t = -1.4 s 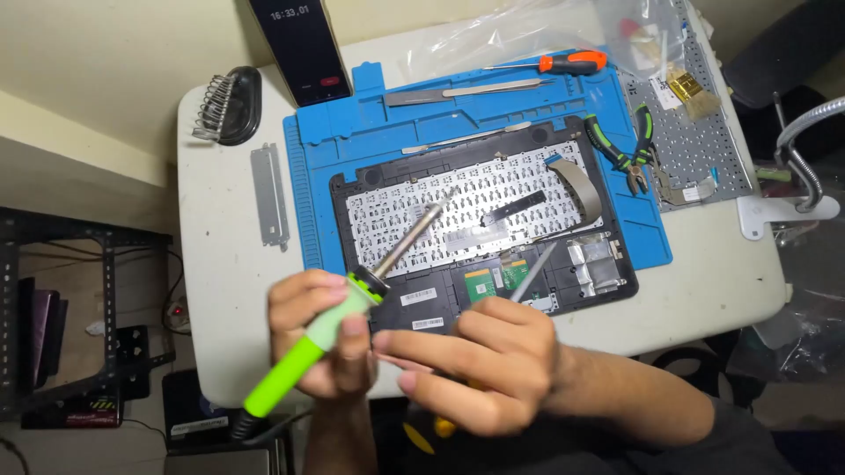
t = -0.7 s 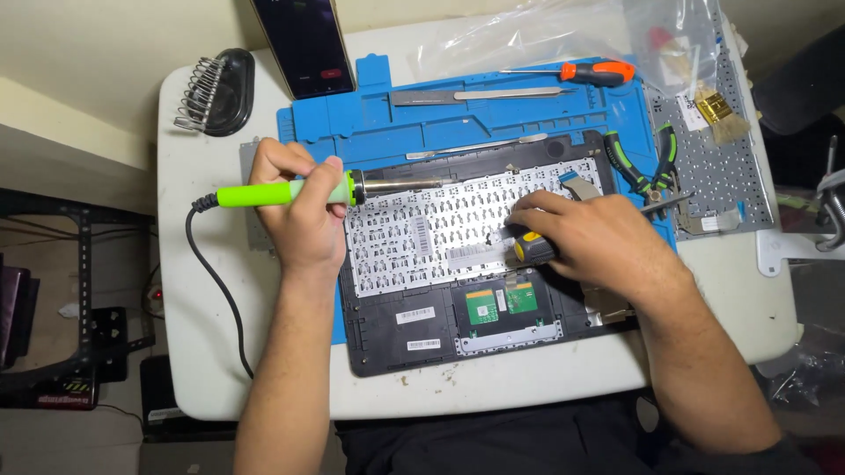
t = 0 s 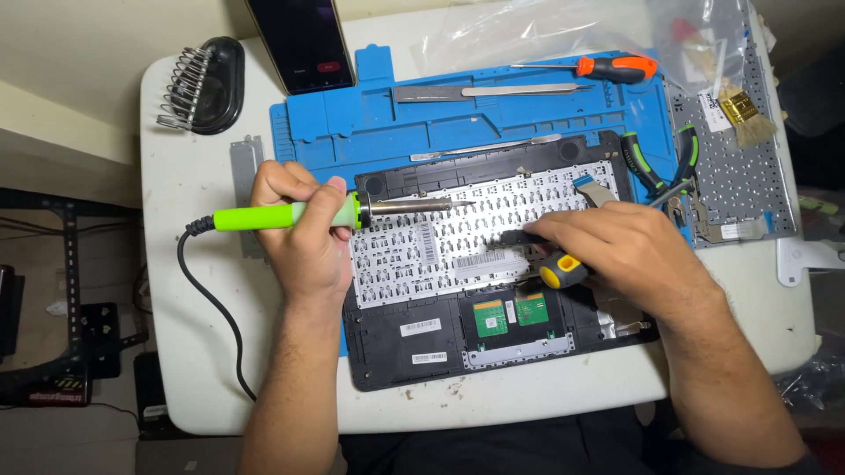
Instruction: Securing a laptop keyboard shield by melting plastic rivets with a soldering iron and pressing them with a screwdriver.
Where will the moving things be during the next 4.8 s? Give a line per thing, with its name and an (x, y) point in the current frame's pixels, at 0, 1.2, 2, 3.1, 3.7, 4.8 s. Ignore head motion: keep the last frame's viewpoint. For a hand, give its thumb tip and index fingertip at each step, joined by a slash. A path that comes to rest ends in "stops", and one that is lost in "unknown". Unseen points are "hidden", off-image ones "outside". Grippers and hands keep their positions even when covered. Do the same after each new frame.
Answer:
green soldering iron: (343, 210) (368, 237) stops
black ribbon cable: (515, 237) (535, 239) (531, 245) stops
left hand: (335, 181)/(304, 206) (364, 211)/(323, 230) stops
right hand: (549, 256)/(537, 229) (548, 249)/(546, 237) (544, 256)/(544, 244) stops

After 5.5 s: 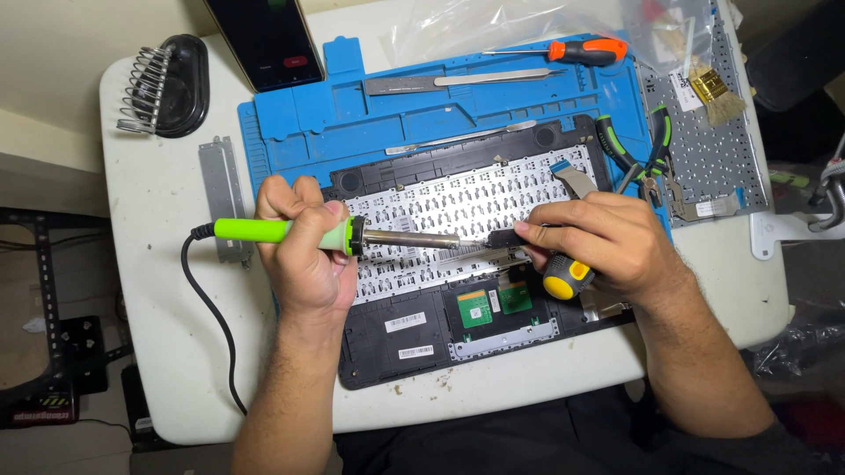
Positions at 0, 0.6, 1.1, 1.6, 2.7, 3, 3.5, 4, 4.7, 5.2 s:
green soldering iron: (342, 235) (341, 236) (341, 236) (334, 227) (299, 197) (303, 194) (314, 196) (327, 140) (353, 167) (356, 169)
black and yellow screwdriver: (595, 235) (598, 235) (597, 237) (602, 232) (655, 176) (601, 137) (594, 137) (599, 139) (603, 136) (599, 145)
black ribbon cable: (507, 237) (509, 238) (509, 237) (517, 224) (536, 232) stops
left hand: (337, 209)/(295, 229) (336, 208)/(294, 229) (337, 209)/(295, 230) (322, 201)/(288, 229) (278, 177)/(267, 205) (287, 180)/(271, 203) (297, 179)/(276, 202) (307, 114)/(275, 141) (340, 146)/(315, 166) (340, 149)/(317, 169)
right hand: (522, 244)/(519, 236) (523, 245)/(521, 236) (524, 242)/(522, 233) (529, 236)/(535, 223) (813, 161)/(710, 187) (738, 82)/(651, 136) (723, 100)/(631, 144) (716, 98)/(628, 148) (718, 98)/(631, 147) (720, 116)/(628, 154)

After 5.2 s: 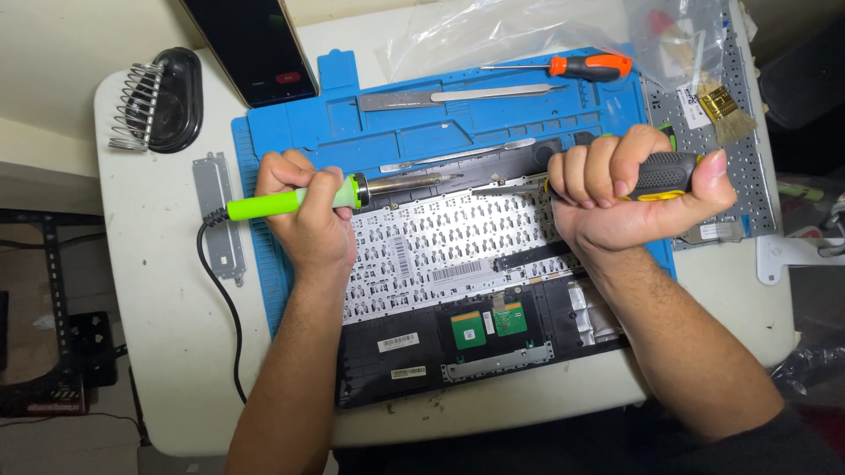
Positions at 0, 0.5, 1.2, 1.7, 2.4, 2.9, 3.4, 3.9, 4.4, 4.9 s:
green soldering iron: (346, 193) (347, 193) (351, 195) (372, 201) stops
left hand: (330, 172)/(306, 193) (330, 172)/(306, 191) (336, 176)/(311, 195) (359, 183)/(341, 201) stops
right hand: (717, 161)/(622, 189) (716, 170)/(621, 194) (709, 171)/(617, 195) (690, 170)/(599, 201) (696, 144)/(609, 181) (698, 147)/(611, 183) (699, 151)/(612, 183) (698, 153)/(614, 184) (696, 158)/(613, 188) (693, 158)/(613, 187)

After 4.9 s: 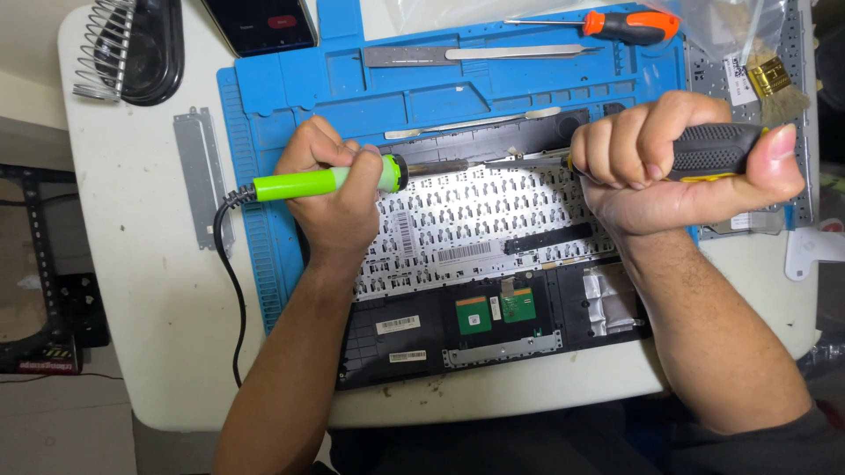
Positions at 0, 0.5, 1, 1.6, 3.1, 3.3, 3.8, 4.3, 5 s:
left hand: (364, 152)/(344, 174) (364, 152)/(345, 174) (367, 152)/(348, 173) (364, 146)/(341, 170) (365, 144)/(345, 166) (367, 145)/(346, 167) (360, 146)/(339, 168) (361, 148)/(337, 168) (351, 153)/(323, 176)

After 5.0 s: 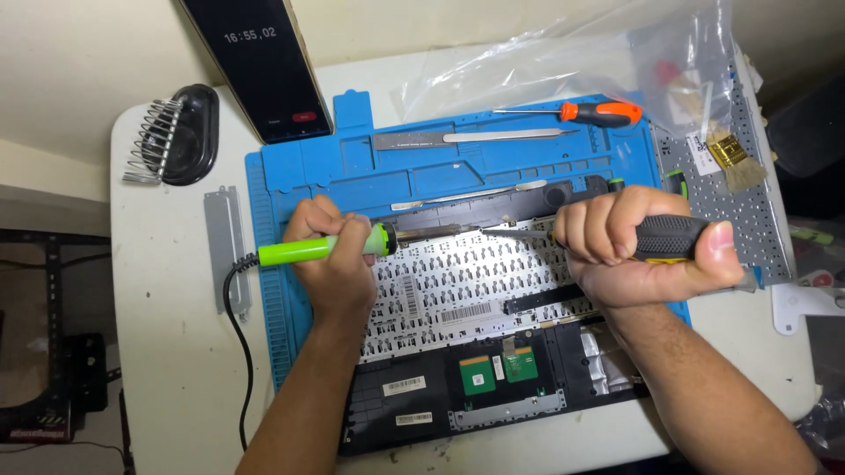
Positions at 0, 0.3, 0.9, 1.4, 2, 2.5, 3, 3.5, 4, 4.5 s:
black and yellow screwdriver: (601, 236) (600, 234) (598, 231) (592, 226) (596, 224) (599, 232) (657, 249) (635, 244) stops
right hand: (718, 229)/(626, 250) (718, 223)/(626, 248) (716, 217)/(625, 247) (703, 206)/(618, 241) (710, 201)/(622, 240) (717, 219)/(625, 249) (817, 262)/(692, 266) (776, 256)/(666, 261) (773, 253)/(668, 257) (775, 251)/(668, 253)

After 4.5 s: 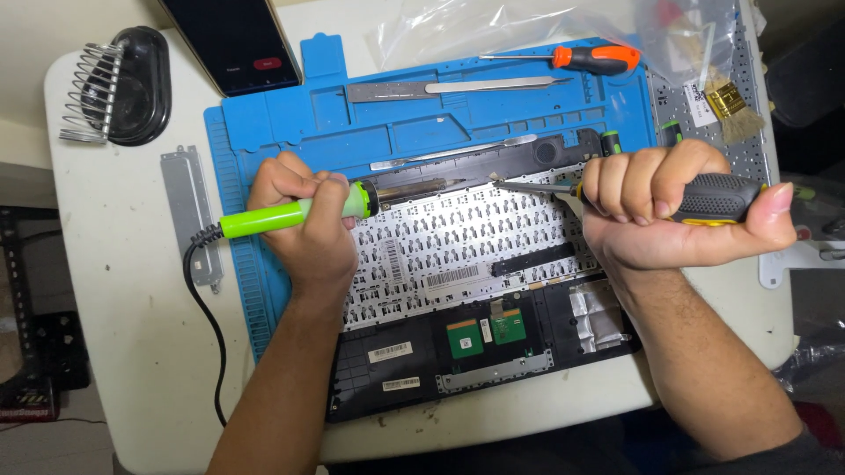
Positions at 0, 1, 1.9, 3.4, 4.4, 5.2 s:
green soldering iron: (351, 202) (353, 202) (357, 204) (396, 200) stops
black and yellow screwdriver: (627, 194) (619, 209) (616, 212) (621, 205) (623, 213) (622, 213)
left hand: (333, 184)/(313, 209) (335, 184)/(315, 207) (339, 185)/(318, 208) (388, 180)/(372, 202) stops
right hand: (785, 196)/(664, 205) (767, 219)/(652, 222) (754, 221)/(640, 227) (767, 210)/(651, 220) (768, 229)/(653, 230) (770, 229)/(654, 229)

